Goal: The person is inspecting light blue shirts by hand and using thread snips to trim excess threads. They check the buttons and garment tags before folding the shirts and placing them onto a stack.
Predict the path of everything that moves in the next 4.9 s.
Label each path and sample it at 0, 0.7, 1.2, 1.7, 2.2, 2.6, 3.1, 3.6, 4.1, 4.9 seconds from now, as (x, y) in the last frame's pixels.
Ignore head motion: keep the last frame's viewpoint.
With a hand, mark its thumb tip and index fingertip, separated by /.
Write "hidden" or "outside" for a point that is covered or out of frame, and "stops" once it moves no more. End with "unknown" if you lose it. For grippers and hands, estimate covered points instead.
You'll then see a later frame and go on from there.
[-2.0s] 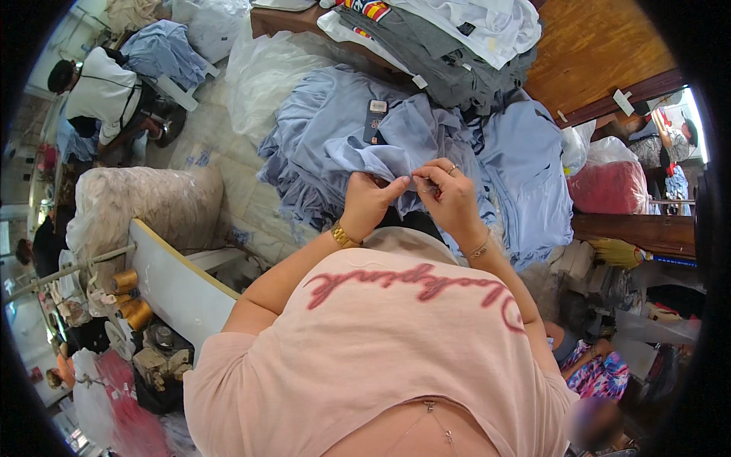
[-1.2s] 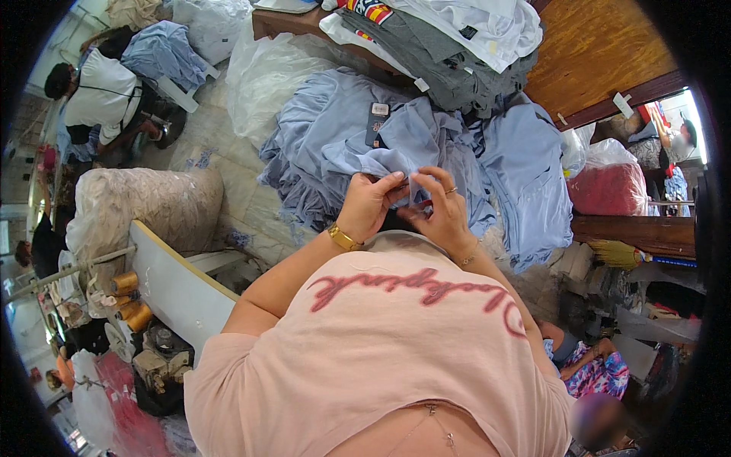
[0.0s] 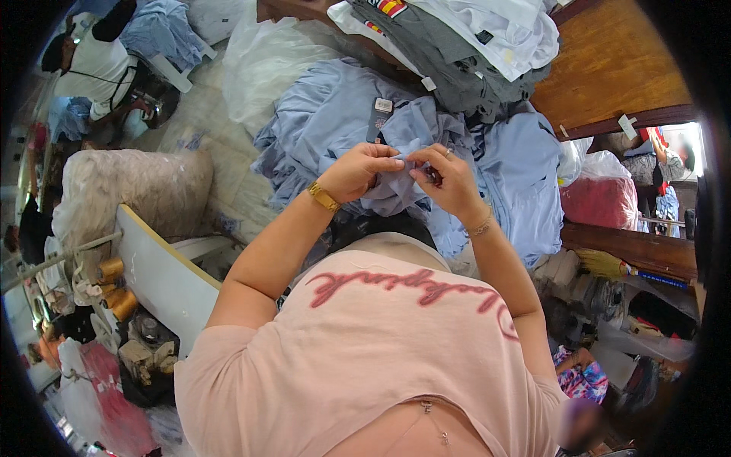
light blue shirt: (394, 160) (396, 159) (400, 160) (408, 161) (428, 149) (433, 162) (429, 157) (433, 149) (427, 158) (407, 145)
metal thread snips: (432, 175) (432, 186) (452, 179) (457, 173) (460, 202) (475, 211) (466, 204) (446, 195) (439, 197) (423, 186)
left hand: (400, 164)/(404, 162) (404, 169)/(408, 172) (402, 172)/(410, 166) (417, 164)/(422, 158) (435, 188)/(436, 176) (432, 189)/(427, 167) (427, 182)/(428, 164) (425, 183)/(430, 165) (415, 153)/(423, 147) (398, 143)/(399, 97)
right hand: (417, 172)/(418, 162) (419, 175)/(423, 171) (439, 170)/(434, 174) (446, 167)/(443, 167) (449, 186)/(451, 186) (463, 195)/(463, 196) (461, 186)/(464, 186) (441, 182)/(445, 181) (425, 193)/(424, 194) (409, 188)/(411, 179)

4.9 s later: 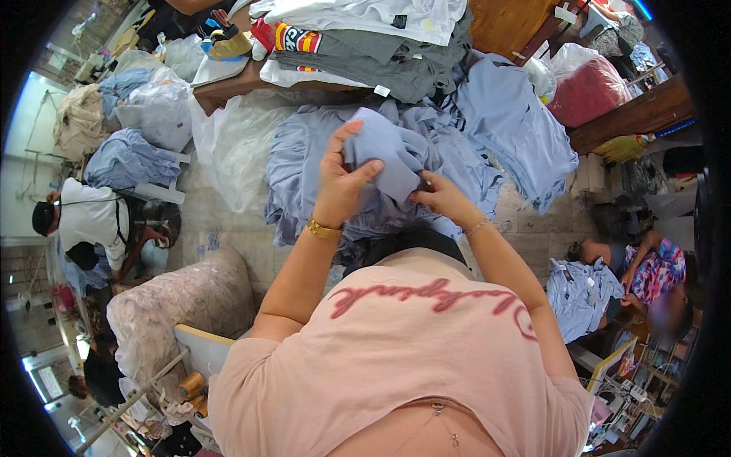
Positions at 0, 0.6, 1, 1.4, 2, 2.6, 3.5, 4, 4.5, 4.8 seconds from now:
light blue shirt: (391, 160) (386, 164) (386, 166) (387, 176) (396, 172) (396, 172) (445, 106) (543, 154) (584, 254) (613, 291)
metal thread snips: (425, 185) (485, 161) (485, 165) (468, 173) (459, 206) (447, 226) (527, 81) (636, 170) (633, 274) (628, 300)
left hand: (381, 166)/(360, 126) (356, 174)/(323, 133) (360, 174)/(334, 138) (317, 189)/(322, 168) (371, 191)/(396, 168) (361, 205)/(369, 200) (334, 89)/(345, 75) (462, 191)/(441, 134) (564, 210)/(576, 216) (602, 241)/(603, 250)
right hand: (414, 194)/(412, 184) (460, 163)/(464, 167) (458, 169)/(462, 171) (462, 179)/(466, 172) (451, 210)/(449, 203) (444, 229)/(441, 219) (523, 84)/(521, 77) (617, 151)/(601, 120) (578, 285)/(569, 269) (608, 318)/(604, 304)

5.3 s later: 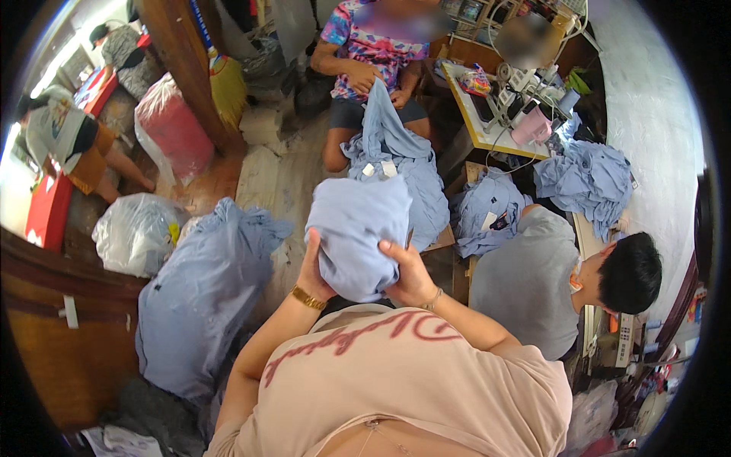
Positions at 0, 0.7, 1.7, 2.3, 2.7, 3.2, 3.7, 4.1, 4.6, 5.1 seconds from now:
light blue shirt: (359, 234) (430, 117) (457, 30) hidden hidden hidden hidden hidden hidden hidden
metal thread snips: (408, 240) (481, 260) (448, 258) (416, 228) (352, 313) (279, 395) (272, 395) (273, 395) (194, 419) (116, 448)
left hand: (323, 238)/(356, 231) (422, 126)/(422, 127) (443, 95)/(445, 100) (309, 244)/(313, 238) (280, 432)/(275, 429) outside outside outside outside unknown
right hand: (387, 242)/(377, 225) (471, 253)/(471, 250) (435, 250)/(435, 254) (405, 232)/(405, 232) (328, 299)/(333, 299) (261, 392)/(267, 393) (264, 402)/(264, 397) (252, 392)/(259, 389) (166, 417)/(168, 412) (107, 451)/(101, 434)

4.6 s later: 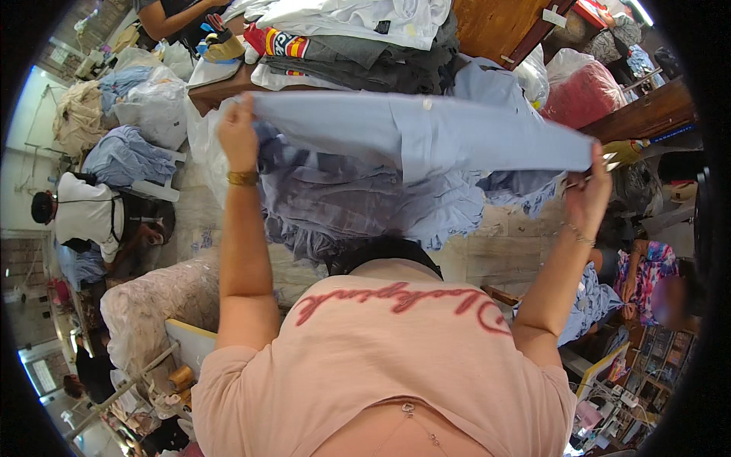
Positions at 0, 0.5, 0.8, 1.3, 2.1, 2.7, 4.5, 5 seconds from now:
light blue shirt: (417, 137) (400, 106) (458, 184) (475, 226) (367, 155) (364, 178) stops
metal thread snips: (587, 174) (665, 143) (670, 162) hidden hidden (441, 220) (373, 211) (369, 211)
left hand: (249, 99)/(248, 111) (137, 26)/(157, 2) (287, 158)/(296, 145) (322, 197)/(336, 180) (229, 184)/(229, 175) (329, 198)/(330, 189) (356, 197)/(351, 193) (356, 191)/(353, 185)
right hand: (594, 145)/(592, 148) (656, 114)/(650, 110) (661, 137)/(654, 131) (686, 157)/(679, 146) (496, 193)/(498, 193) (436, 222)/(437, 216) (375, 218)/(383, 211) (373, 217)/(378, 210)

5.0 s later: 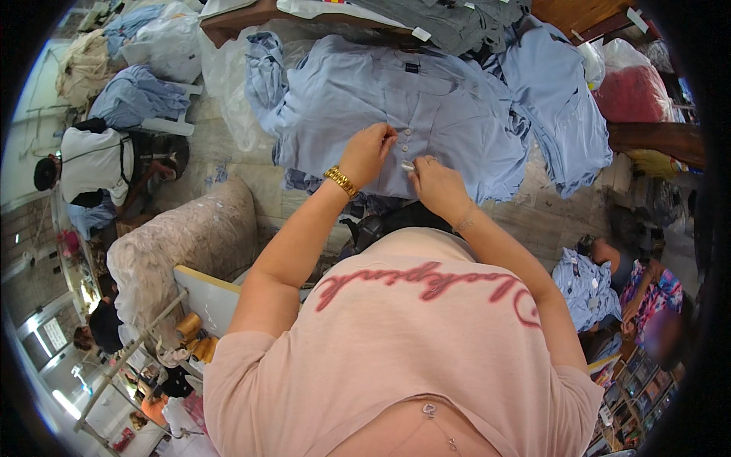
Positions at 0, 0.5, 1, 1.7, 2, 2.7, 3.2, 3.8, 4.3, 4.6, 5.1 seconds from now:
metal thread snips: (409, 168) (404, 186) (412, 153) (406, 185) (419, 143) (428, 149) (388, 125) (422, 131) (413, 126) (438, 128) (434, 118)
left hand: (397, 144)/(393, 137) (405, 123)/(403, 120) (402, 132)/(401, 130) (407, 111)/(398, 113) (407, 115)/(402, 116) (292, 92)/(293, 93) (372, 105)/(377, 97) (389, 135)/(389, 131) (398, 120)/(396, 116) (261, 127)/(254, 120) (424, 116)/(419, 103)
right hand: (413, 176)/(419, 168) (409, 192)/(406, 174) (413, 158)/(421, 155) (402, 190)/(405, 164) (417, 149)/(425, 144) (427, 151)/(434, 148) (386, 132)/(394, 123) (418, 135)/(418, 125) (414, 132)/(418, 125) (427, 126)/(428, 117) (431, 165)/(422, 161)

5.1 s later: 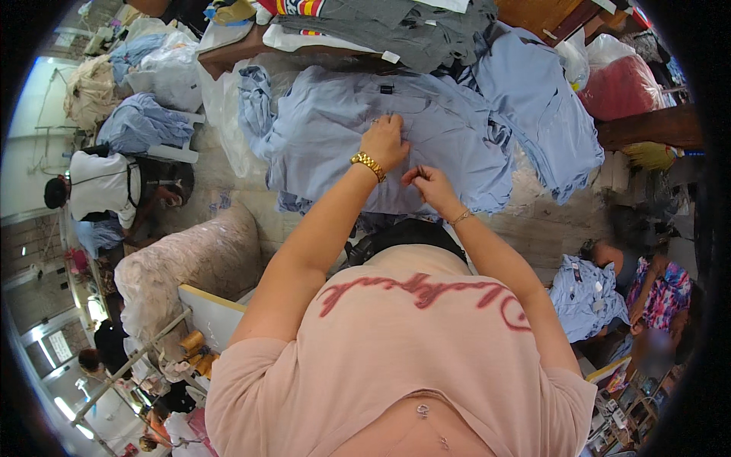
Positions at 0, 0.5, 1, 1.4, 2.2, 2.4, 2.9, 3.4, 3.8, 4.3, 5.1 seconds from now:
light blue shirt: (388, 143) (389, 142) (391, 144) (388, 142) (386, 141) (387, 142) (385, 142) (384, 143) (384, 144) (384, 148) (469, 82)
metal thread snips: (411, 136) (407, 128) (419, 149) (391, 136) (374, 174) (379, 159) (391, 149) (407, 141) (465, 127) (462, 231) (597, 240)
left hand: (401, 135)/(396, 123) (373, 133)/(381, 131) (373, 145)/(380, 140) (377, 143)/(372, 139) (380, 139)/(379, 137) (382, 144)/(381, 143) (378, 137)/(377, 134) (286, 111)/(298, 115) (272, 132)/(256, 124) (279, 182)/(276, 182) (303, 38)/(310, 8)
right hand: (411, 181)/(403, 178) (407, 132)/(409, 129) (408, 160)/(408, 160) (385, 144)/(388, 138) (380, 178)/(378, 159) (377, 182)/(375, 162) (390, 152)/(400, 149) (398, 144)/(405, 131) (458, 123)/(463, 117) (474, 211)/(470, 209) (589, 231)/(590, 225)

